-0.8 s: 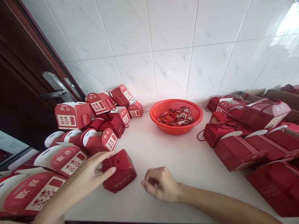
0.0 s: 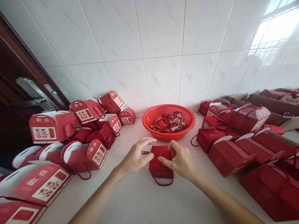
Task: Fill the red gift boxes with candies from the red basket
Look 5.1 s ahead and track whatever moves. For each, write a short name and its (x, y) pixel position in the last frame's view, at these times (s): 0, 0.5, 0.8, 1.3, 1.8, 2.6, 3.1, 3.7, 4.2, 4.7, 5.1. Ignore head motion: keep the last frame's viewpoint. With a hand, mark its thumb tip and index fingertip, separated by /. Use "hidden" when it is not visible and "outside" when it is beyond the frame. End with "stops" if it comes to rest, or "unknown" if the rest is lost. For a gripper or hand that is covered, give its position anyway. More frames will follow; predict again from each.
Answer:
small red gift box with cord handle: (162, 162) (161, 162) (158, 160) (162, 159) (162, 158) (164, 156) (163, 156) (162, 155) (162, 154) stops
left hand: (152, 153)/(158, 142) (149, 152)/(152, 142) (142, 155)/(149, 153) (144, 159)/(150, 153) (146, 157)/(157, 155) (150, 154)/(154, 143) (150, 157)/(151, 143) (153, 158)/(149, 143) (154, 158)/(150, 142) (155, 159)/(153, 143) (153, 157)/(152, 143)
right hand: (161, 157)/(172, 155) (164, 157)/(170, 156) (174, 148)/(176, 146) (178, 153)/(175, 150) (174, 150)/(170, 156) (175, 164)/(178, 168) (171, 169)/(168, 154) (171, 162)/(170, 148) (174, 162)/(172, 149) (174, 163)/(172, 150) (174, 159)/(173, 148)

